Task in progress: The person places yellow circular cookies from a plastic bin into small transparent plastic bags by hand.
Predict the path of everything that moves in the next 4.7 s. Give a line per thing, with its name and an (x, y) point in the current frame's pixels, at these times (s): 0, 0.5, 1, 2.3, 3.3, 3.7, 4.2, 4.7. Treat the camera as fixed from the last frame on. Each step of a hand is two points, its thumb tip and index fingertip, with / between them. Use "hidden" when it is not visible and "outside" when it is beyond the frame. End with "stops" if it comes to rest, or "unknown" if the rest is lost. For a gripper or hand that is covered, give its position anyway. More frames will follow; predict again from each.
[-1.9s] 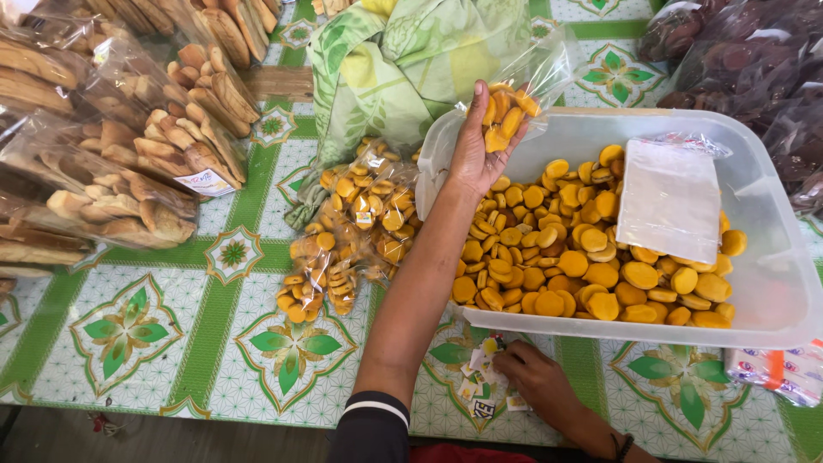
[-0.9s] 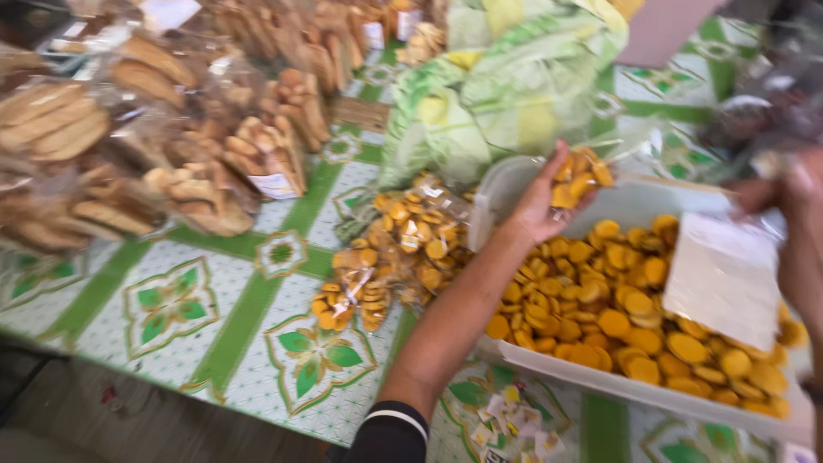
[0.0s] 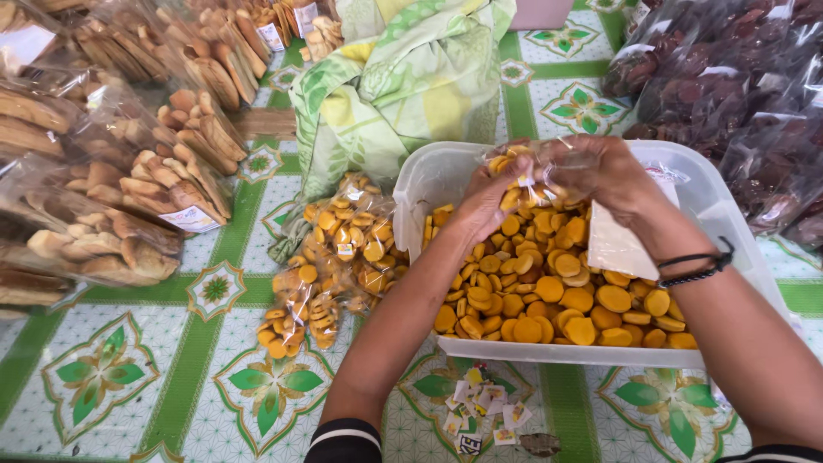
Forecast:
small clear bag of yellow cookies: (532, 177) (540, 213) (324, 204) (269, 268) stops
small clear plastic bag: hidden hidden hidden (657, 221) (523, 191) (529, 197) (525, 200) (475, 170)
left hand: (522, 159)/(527, 147) (521, 157)/(518, 142) (311, 188)/(301, 181) (653, 275)/(637, 251) (518, 167)/(499, 182) (528, 187)/(501, 183) (530, 212)/(523, 159) (432, 179)/(438, 182)
right hand: (551, 171)/(547, 165) (560, 177)/(572, 196) (565, 178)/(568, 140) (662, 101)/(678, 96) (563, 168)/(565, 161) (559, 173)/(567, 171) (565, 163)/(537, 176) (503, 236)/(500, 204)

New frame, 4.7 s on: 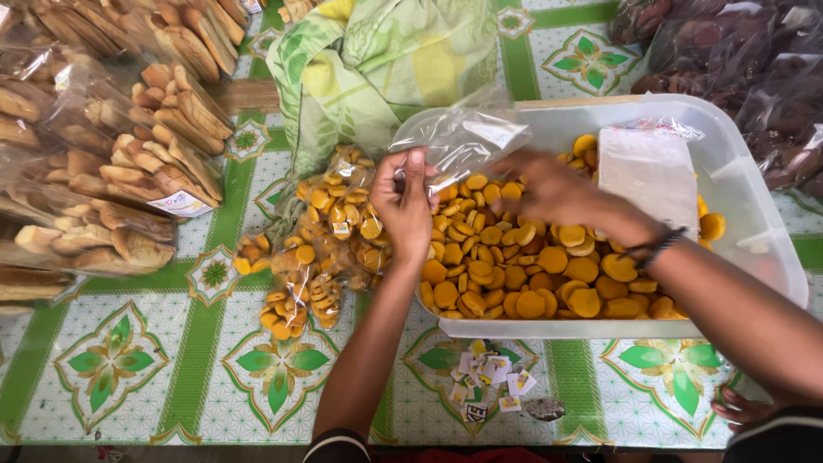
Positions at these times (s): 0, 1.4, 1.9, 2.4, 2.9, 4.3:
small clear plastic bag: (463, 139) (454, 145) (484, 154) (494, 158) (507, 170) (514, 158)
handful of yellow cookies: hidden (483, 238) (573, 163) (586, 168) (573, 140) (548, 152)
left hand: (416, 153)/(424, 155) (424, 160)/(427, 161) (441, 161)/(447, 163) (452, 166)/(457, 170) (461, 175)/(469, 181) (479, 162)/(502, 161)
right hand: (498, 208)/(495, 172) (468, 240)/(466, 231) (579, 140)/(556, 146) (581, 137)/(561, 143) (585, 117)/(577, 104) (565, 126)/(560, 117)

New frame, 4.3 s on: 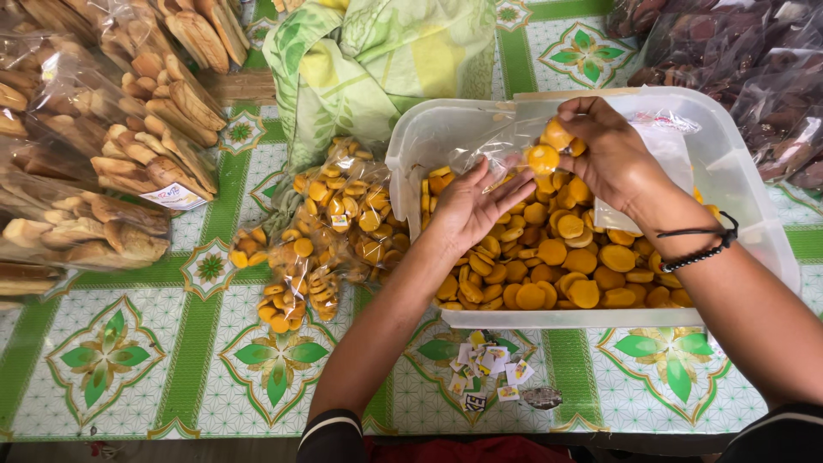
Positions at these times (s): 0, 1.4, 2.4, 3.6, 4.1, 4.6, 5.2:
small clear plastic bag: (517, 152) (490, 109) (448, 124) (454, 127) (455, 131) (461, 139) (481, 144)
handful of yellow cookies: (552, 145) (490, 115) (439, 141) (443, 143) (444, 147) (447, 154) (460, 163)
handful of yellow cookies: hidden hidden hidden hidden (464, 242) (518, 174) (555, 105)
left hand: (482, 155)/(505, 155) (438, 136)/(477, 127) (410, 142)/(432, 119) (414, 142)/(438, 123) (417, 144)/(439, 126) (422, 145)/(437, 128) (435, 151)/(449, 137)
right hand: (569, 120)/(564, 111) (482, 79)/(490, 79) (452, 258)/(441, 238) (445, 248)/(440, 235) (459, 234)/(450, 210) (525, 182)/(507, 153) (547, 121)/(548, 77)

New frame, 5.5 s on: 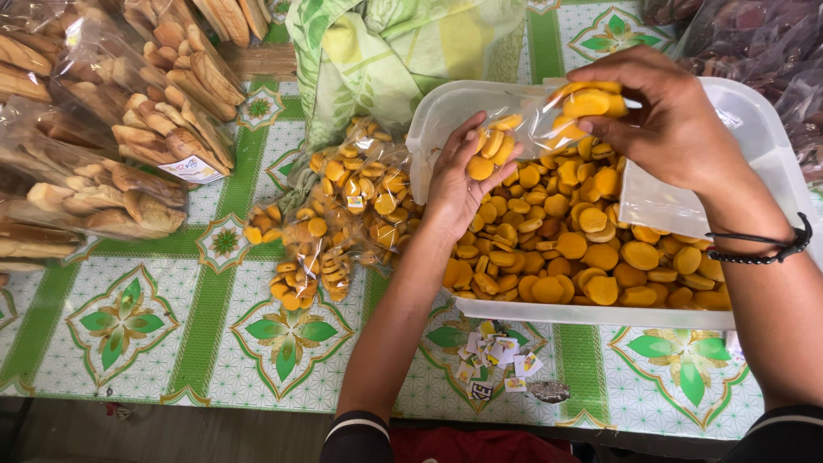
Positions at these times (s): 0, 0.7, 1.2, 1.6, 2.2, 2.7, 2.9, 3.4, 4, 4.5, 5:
small clear plastic bag: (517, 131) (508, 124) (516, 45) (500, 141) (508, 150) (509, 142) (496, 136) (492, 139) (494, 138) (492, 140) (520, 163)
handful of yellow cookies: (492, 147) (493, 150) (501, 63) (487, 160) (502, 162) (496, 158) (484, 153) (479, 156) (481, 155) (481, 157) (503, 176)
handful of yellow cookies: (585, 108) (529, 96) (528, 29) (507, 138) (518, 141) (517, 133) (505, 126) (500, 129) (502, 128) (503, 132) (535, 159)
small paper label: hidden hidden hidden hidden hidden hidden hidden hidden (495, 327) (601, 204) hidden
left hand: (470, 133)/(482, 113) (469, 132)/(507, 123) (454, 119)/(492, 111) (469, 138)/(505, 128) (496, 138)/(518, 134) (468, 134)/(492, 106) (456, 128)/(487, 112) (457, 128)/(481, 124) (457, 126)/(481, 123) (460, 127)/(483, 123) (488, 140)/(519, 145)
right hand: (585, 127)/(577, 80) (536, 94)/(539, 67) (555, 38)/(569, 30) (537, 134)/(534, 98) (555, 153)/(544, 126) (542, 126)/(537, 98) (618, 182)/(631, 136) (495, 364)/(489, 336) (515, 343)/(500, 320) (630, 213)/(629, 204) (567, 147)/(563, 139)

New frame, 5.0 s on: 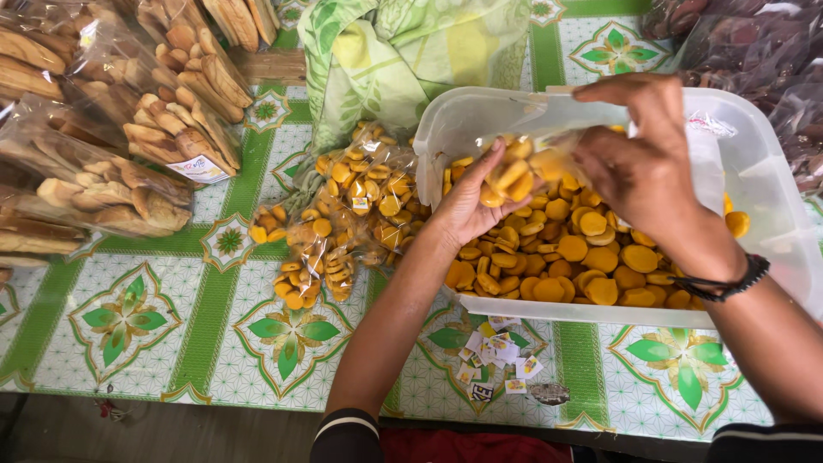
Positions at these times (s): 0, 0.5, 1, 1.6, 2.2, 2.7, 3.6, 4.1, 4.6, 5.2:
small clear plastic bag: (522, 167) (514, 168) (352, 177) (334, 223) stops
small clear plastic bag: hidden hidden hidden hidden (683, 176) (685, 130) (592, 138) (573, 113) (491, 45) (507, 60)
handful of yellow cookies: (507, 177) (498, 177) (340, 199) hidden hidden hidden hidden hidden hidden hidden
handful of yellow cookies: (538, 162) (523, 161) (343, 174) hidden hidden hidden hidden hidden hidden hidden
left hand: (492, 144)/(522, 150) (487, 139)/(517, 145) (513, 155)/(519, 154) (524, 162)/(519, 161) (659, 225)/(655, 220) (677, 139)/(664, 139) (578, 119)/(567, 116) (563, 117)/(554, 80) (441, 90)/(454, 87) (454, 92)/(465, 88)
right hand: (567, 149)/(564, 141) (550, 184)/(549, 150) (332, 115)/(332, 115) (485, 104)/(480, 82) (795, 51)/(796, 65) (718, 81)/(714, 72) (639, 110)/(638, 107) (671, 80)/(629, 89) (517, 195)/(498, 150) (472, 213)/(464, 181)

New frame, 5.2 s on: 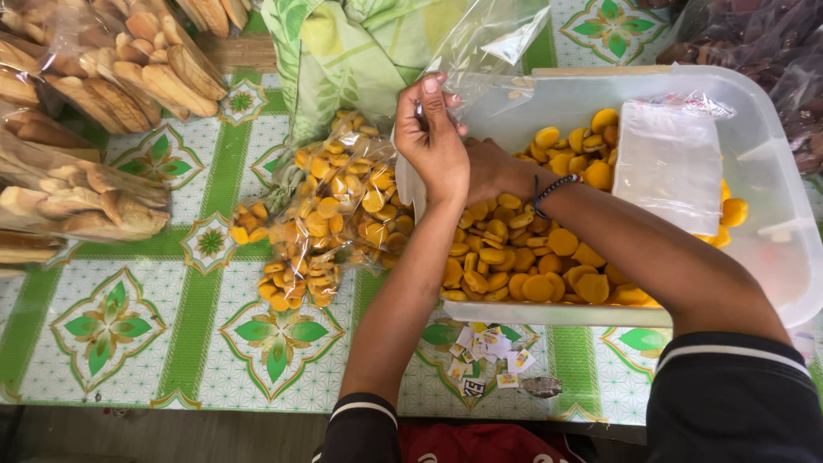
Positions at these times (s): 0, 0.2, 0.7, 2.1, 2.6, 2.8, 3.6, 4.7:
small clear plastic bag: (486, 49) (490, 50) (499, 54) (496, 56) (497, 54) (498, 53) (498, 53) (513, 110)
handful of yellow cookies: hidden hidden hidden hidden hidden hidden (484, 233) (605, 43)
left hand: (431, 86)/(442, 81) (433, 87)/(443, 81) (442, 87)/(454, 85) (441, 86)/(453, 85) (444, 85)/(455, 86) (444, 85)/(455, 84) (443, 82)/(455, 83) (463, 131)/(477, 133)
right hand: (458, 208)/(449, 174) (459, 216)/(457, 185) (520, 253)/(466, 222) (508, 232)/(482, 200) (503, 238)/(468, 212) (487, 244)/(468, 213) (489, 250)/(471, 227) (600, 78)/(610, 11)

